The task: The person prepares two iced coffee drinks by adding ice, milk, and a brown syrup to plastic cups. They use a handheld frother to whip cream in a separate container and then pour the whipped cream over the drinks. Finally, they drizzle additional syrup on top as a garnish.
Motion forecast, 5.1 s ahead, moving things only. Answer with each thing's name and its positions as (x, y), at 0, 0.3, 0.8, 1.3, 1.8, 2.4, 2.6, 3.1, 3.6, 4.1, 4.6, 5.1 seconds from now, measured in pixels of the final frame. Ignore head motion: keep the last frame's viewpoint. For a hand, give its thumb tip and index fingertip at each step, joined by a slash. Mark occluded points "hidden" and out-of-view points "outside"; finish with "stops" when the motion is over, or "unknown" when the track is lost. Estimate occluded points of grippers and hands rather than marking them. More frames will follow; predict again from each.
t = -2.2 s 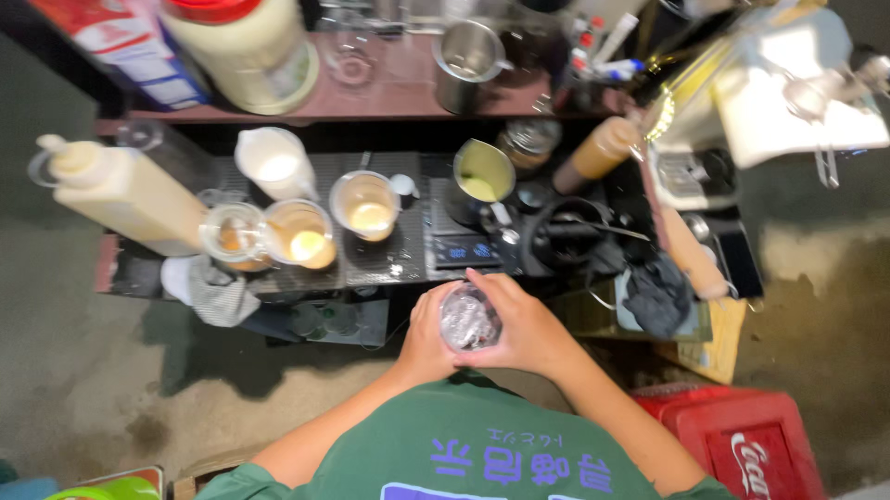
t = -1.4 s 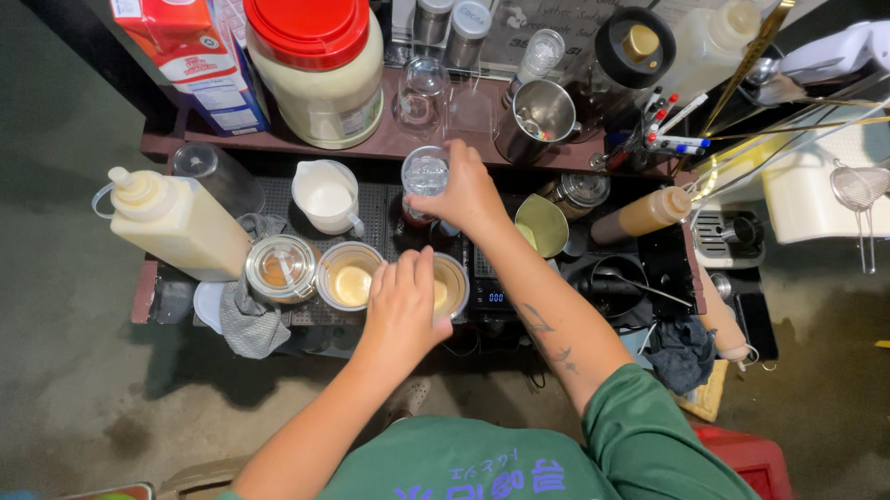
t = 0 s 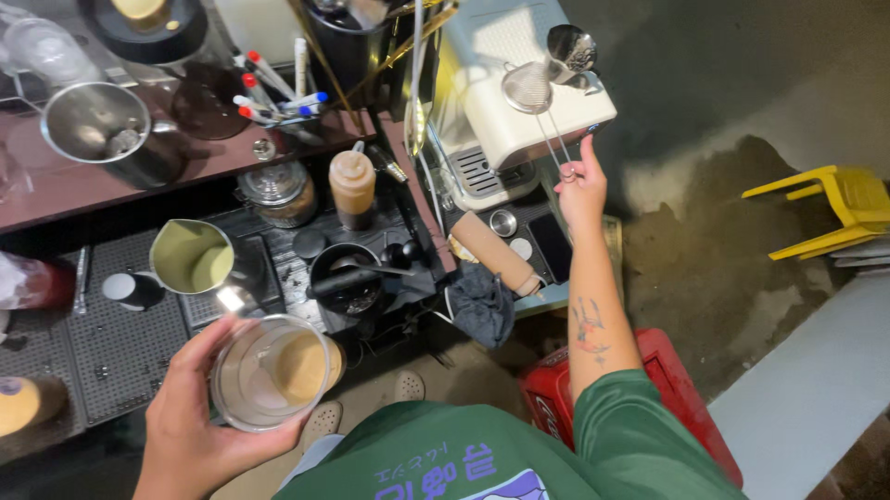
clear plastic cup of milky coffee: (275, 371) (304, 364) (305, 375) (276, 374) (158, 415) outside outside (86, 424) (263, 362) (273, 372) (130, 400) (50, 365)
small dark metal measuring cup: hidden hidden hidden (504, 172) (398, 236) (148, 233) (118, 229) (354, 222) (413, 185) (452, 160) (480, 143) (480, 143)
left hand: (304, 407)/(225, 318) (335, 400)/(245, 319) (340, 403)/(244, 333) (308, 403)/(217, 330) (200, 448)/(104, 363) outside outside (146, 447)/(8, 388) (298, 389)/(197, 324) (309, 396)/(207, 339) (183, 409)/(55, 384) (125, 366)/outside
right hand: (564, 167)/(589, 135) (557, 158)/(560, 147) (497, 166)/(503, 167) (511, 195)/(511, 198) (441, 259)/(437, 262) (238, 242)/(236, 233) (221, 251)/(206, 238) (407, 250)/(406, 252) (503, 173)/(507, 177) (545, 164)/(577, 126) (542, 144)/(568, 103) (281, 329)/(275, 317)

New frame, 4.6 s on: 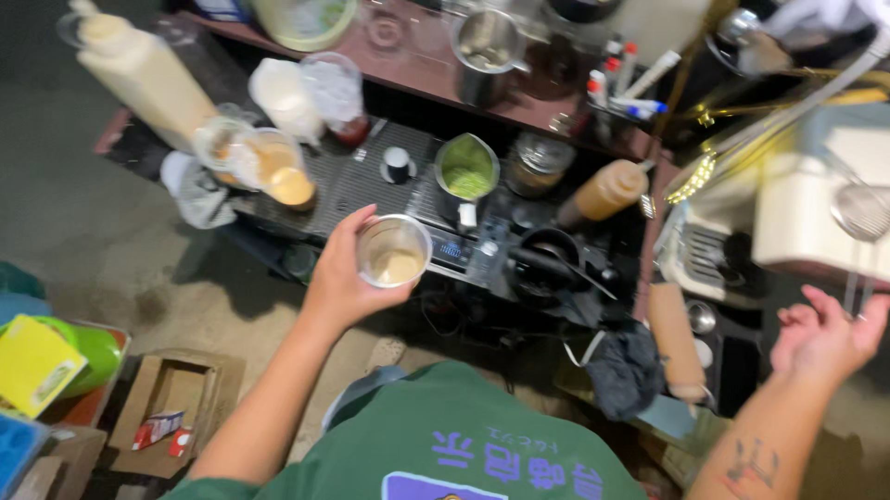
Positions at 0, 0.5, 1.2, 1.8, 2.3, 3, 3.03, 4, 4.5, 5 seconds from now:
clear plastic cup of milky coffee: (394, 251) (361, 193) (419, 251) (700, 406) (779, 413) (649, 331) (654, 327) outside outside outside
left hand: (407, 282)/(368, 208) (381, 224)/(333, 159) (413, 288)/(423, 221) (676, 441)/(728, 368) (755, 442)/(807, 390) (625, 356)/(681, 322) (630, 354)/(685, 325) outside outside outside
right hand: (819, 302)/(886, 284) (499, 281)/(501, 269) (477, 417)/(501, 396) outside outside (760, 302)/(813, 280) (772, 330)/(823, 311) outside outside outside

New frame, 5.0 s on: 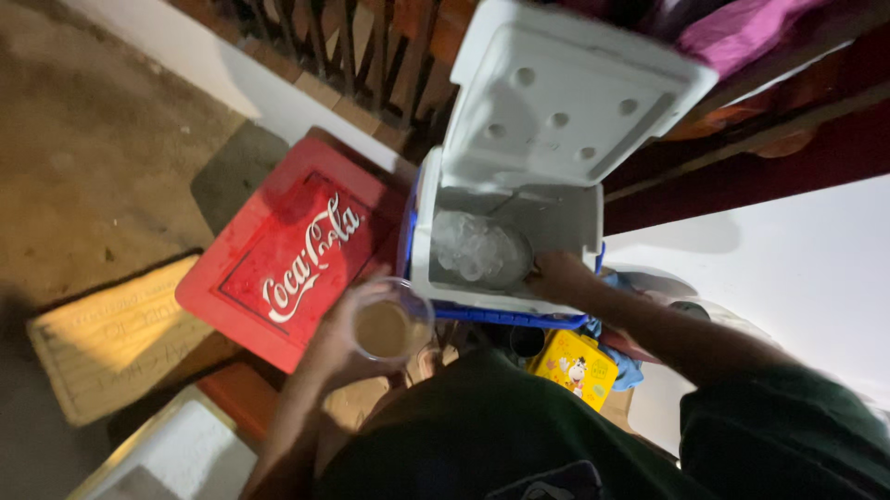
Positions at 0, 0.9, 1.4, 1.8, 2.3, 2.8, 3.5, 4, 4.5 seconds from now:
clear plastic cup of milky coffee: (388, 322) (393, 225) (396, 218) (373, 220) (349, 265) (335, 260) (340, 268) (334, 312) (333, 491)
metal ice scoop: (484, 251) (473, 234) (494, 215) (549, 209) (466, 238) (474, 251) (480, 240) (500, 247) (408, 385)
left hand: (410, 360)/(383, 282) (404, 265)/(396, 190) (410, 252)/(380, 184) (403, 248)/(356, 192) (377, 297)/(324, 234) (369, 285)/(314, 230) (372, 295)/(323, 238) (373, 334)/(316, 274) (371, 473)/(300, 431)
right hand: (527, 278)/(538, 273) (539, 262)/(536, 254) (573, 222)/(582, 228) (615, 227)/(609, 227) (506, 234)/(509, 229) (522, 265)/(526, 262) (528, 274)/(528, 262) (543, 298)/(547, 294) (485, 382)/(472, 367)

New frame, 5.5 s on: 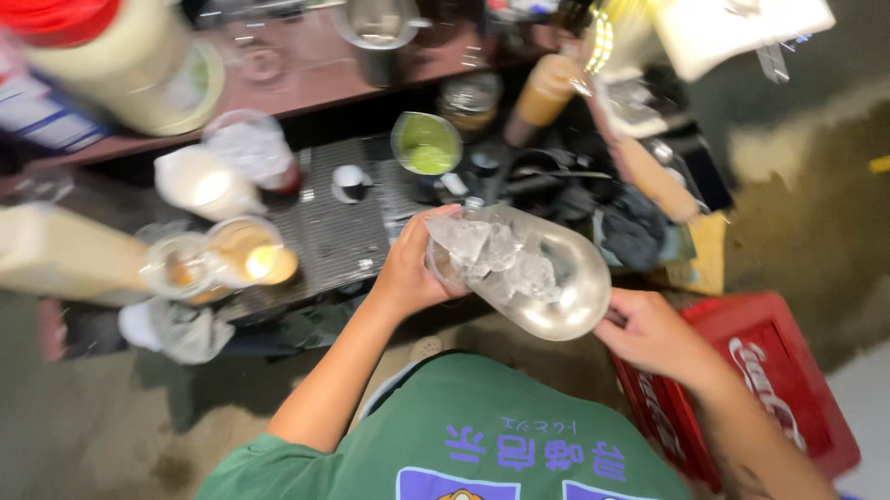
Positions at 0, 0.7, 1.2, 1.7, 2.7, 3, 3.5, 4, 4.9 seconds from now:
clear plastic cup of milky coffee: (451, 257) (332, 220) (334, 208) (334, 208) hidden hidden hidden hidden hidden
clear plastic cup of milky coffee: (250, 254) (250, 254) (250, 254) (277, 285) (653, 342) (702, 316) (798, 333) (849, 394) (851, 384)
metal ice scoop: (531, 272) (500, 252) (486, 255) (392, 293) (812, 476) outside outside outside outside
left hand: (475, 279)/(455, 210) (383, 228)/(311, 199) (307, 283)/(221, 281) (309, 290)/(242, 262) (642, 377)/(662, 310) (687, 353)/(715, 292) (780, 370)/(820, 324) (826, 409)/(871, 416) (824, 404)/(872, 408)
right hand: (584, 321)/(568, 303) (542, 302)/(536, 289) (532, 303)/(524, 287) (455, 319)/(450, 307) outside outside outside outside outside

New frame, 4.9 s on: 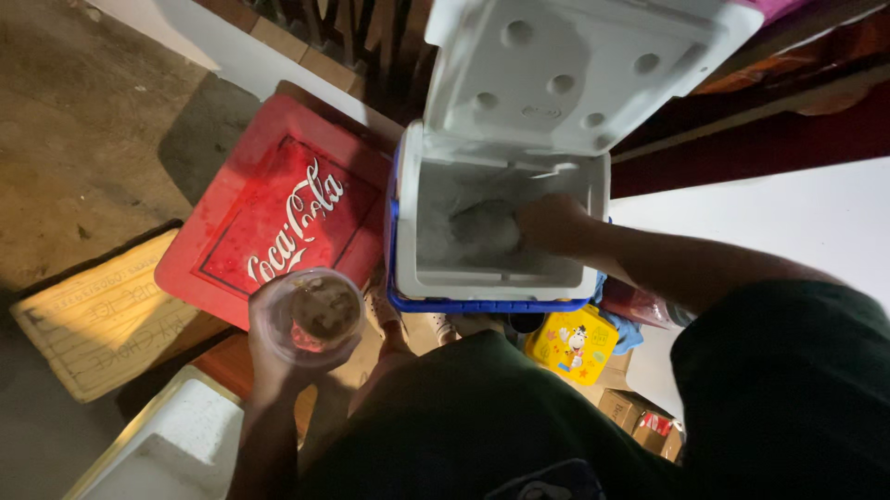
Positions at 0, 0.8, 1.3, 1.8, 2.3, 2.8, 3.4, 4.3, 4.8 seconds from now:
clear plastic cup of milky coffee: (314, 315) (310, 300) (313, 302) (306, 285) (332, 296) (305, 309) (223, 304) outside outside
metal ice scoop: (485, 231) (465, 233) (482, 258) (482, 253) (430, 293) (463, 288) (501, 278) hidden hidden
left hand: (355, 337)/(330, 287) (329, 311)/(284, 269) (352, 334)/(287, 267) (343, 318)/(287, 250) (354, 337)/(316, 250) (346, 341)/(276, 277) (281, 318)/(174, 269) outside outside
right hand: (525, 236)/(531, 230) (519, 238)/(526, 237) (529, 293)/(536, 289) (527, 306)/(530, 299) (511, 315)/(516, 302) (540, 315)/(538, 305) (559, 314)/(567, 305) (315, 167)/(315, 122) outside

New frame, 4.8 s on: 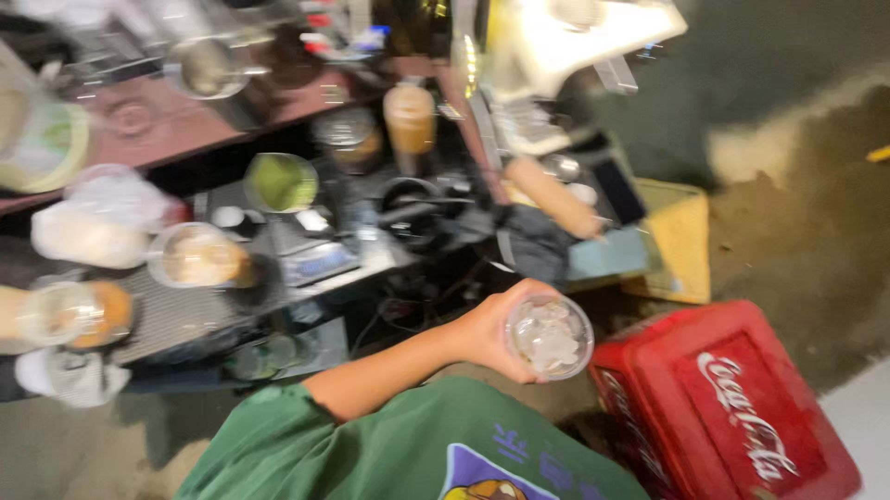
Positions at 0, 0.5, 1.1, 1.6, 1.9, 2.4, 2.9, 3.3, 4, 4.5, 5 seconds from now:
clear plastic cup of milky coffee: (548, 337) (164, 368) (130, 302) (145, 287) stops
steel pitcher of green matcha: (284, 187) (276, 199) (303, 208) (329, 195) (311, 194) (301, 208) (435, 222) (615, 185) (574, 214) (207, 352) outside
small dark metal measuring cup: hidden hidden hidden hidden hidden (595, 119) (588, 122) (646, 125) (620, 106) (550, 67) hidden
left hand: (537, 381)/(554, 299) (245, 388)/(171, 334) (203, 296)/(118, 295) (192, 324)/(120, 323) (310, 343)/(308, 335) (321, 255)/(328, 253) (378, 285)/(385, 287) (564, 212)/(554, 231) (523, 248)/(516, 267) (192, 424)/(217, 428) outside
right hand: (705, 320)/(725, 319) (360, 236)/(364, 227) (376, 242)/(382, 262) (376, 222)/(377, 236) (351, 242)/(370, 211) (586, 122)/(587, 120) (595, 159)/(595, 166) (654, 171)/(659, 169) (618, 129)/(617, 135) (528, 171)/(517, 155) (217, 399)/(214, 394)

